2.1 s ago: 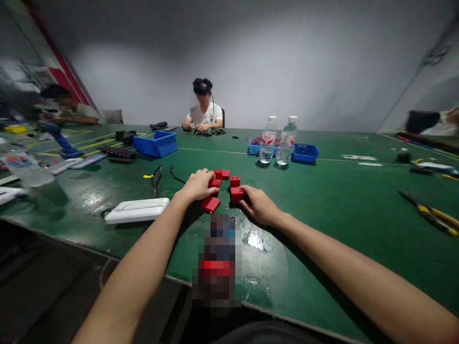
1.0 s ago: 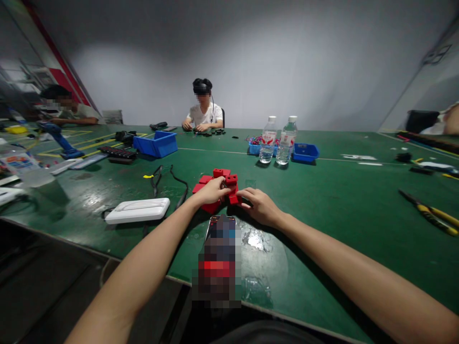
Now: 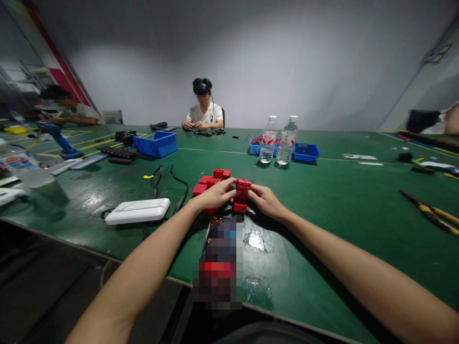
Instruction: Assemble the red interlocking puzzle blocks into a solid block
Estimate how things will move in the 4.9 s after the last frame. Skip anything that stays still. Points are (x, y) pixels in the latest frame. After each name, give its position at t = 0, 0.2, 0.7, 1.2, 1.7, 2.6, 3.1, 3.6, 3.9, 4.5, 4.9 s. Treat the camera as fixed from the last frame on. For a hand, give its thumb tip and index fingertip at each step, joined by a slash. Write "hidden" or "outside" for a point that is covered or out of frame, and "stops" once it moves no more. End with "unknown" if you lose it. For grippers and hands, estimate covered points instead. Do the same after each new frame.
left hand: (239, 193)/(244, 186) (238, 192)/(245, 185) (239, 192)/(246, 186) (238, 191)/(245, 184) (238, 191)/(244, 185) (238, 191)/(244, 186) (239, 191)/(245, 186) (239, 191)/(244, 186) (238, 191)/(242, 187) (219, 182)/(215, 179) (227, 202)/(217, 197)

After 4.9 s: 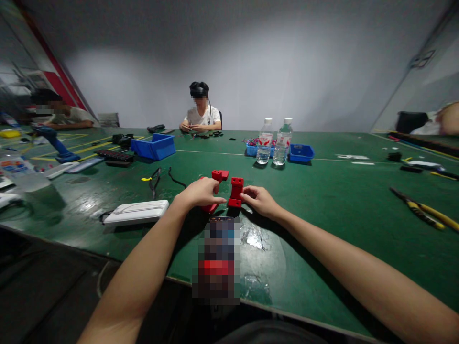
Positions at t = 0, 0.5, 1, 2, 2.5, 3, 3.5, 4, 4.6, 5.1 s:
flat red puzzle block: (210, 206) (216, 194) (232, 185) (248, 196) (254, 188) (252, 187) (250, 185) (249, 190) stops
left hand: (225, 202)/(215, 198) (220, 199)/(217, 190) (241, 190)/(237, 174) (242, 194)/(243, 175) (233, 185)/(232, 176) (231, 187)/(231, 179) (229, 188)/(229, 188) (229, 184)/(229, 181) (234, 190)/(228, 181) (234, 189)/(231, 183)
right hand: (239, 195)/(237, 196) (241, 195)/(241, 197) (240, 195)/(239, 198) (242, 194)/(240, 202) (247, 190)/(249, 184) (245, 189)/(242, 185) (246, 188)/(243, 181) (246, 199)/(246, 183) (244, 195)/(246, 187) (245, 191)/(245, 188)

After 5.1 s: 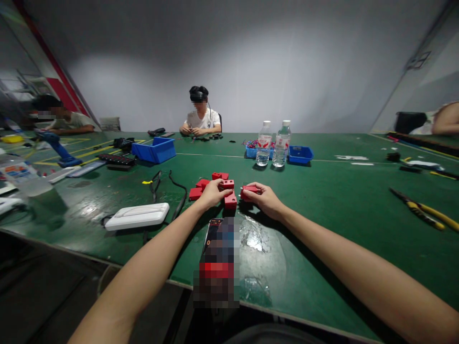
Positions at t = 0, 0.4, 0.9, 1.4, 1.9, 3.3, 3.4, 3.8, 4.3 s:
right hand: (245, 194)/(245, 190) (245, 196)/(246, 189) (242, 199)/(244, 189) (244, 189)/(245, 185) (254, 182)/(251, 186) (243, 193)/(246, 197) stops

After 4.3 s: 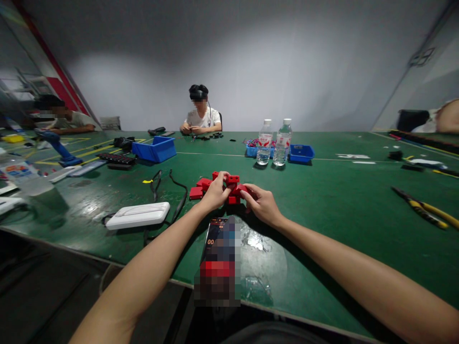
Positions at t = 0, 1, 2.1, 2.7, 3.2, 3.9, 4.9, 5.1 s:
right hand: (243, 193)/(239, 190) (238, 200)/(240, 192) (242, 200)/(241, 180) (244, 198)/(239, 182) (243, 199)/(237, 185) (243, 197)/(240, 181) (245, 197)/(236, 181) (243, 197)/(235, 181)

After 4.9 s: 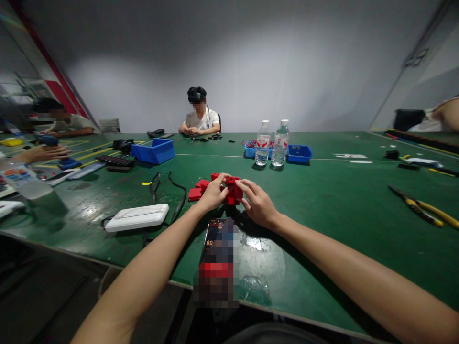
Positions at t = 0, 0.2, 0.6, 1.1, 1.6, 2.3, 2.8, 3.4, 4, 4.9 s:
left hand: (233, 186)/(233, 180) (233, 186)/(233, 179) (233, 187)/(233, 180) (232, 187)/(232, 180) (232, 188)/(233, 180) (232, 189)/(234, 180) (232, 181)/(233, 181) (237, 184)/(233, 179) (239, 187)/(234, 181) (204, 190)/(195, 187)
right hand: (243, 198)/(234, 182) (241, 197)/(233, 182) (241, 197)/(232, 181) (241, 197)/(233, 181) (240, 197)/(234, 181) (240, 200)/(234, 189) (237, 205)/(233, 184) (237, 205)/(234, 192) (236, 208)/(238, 182) (236, 212)/(234, 183)

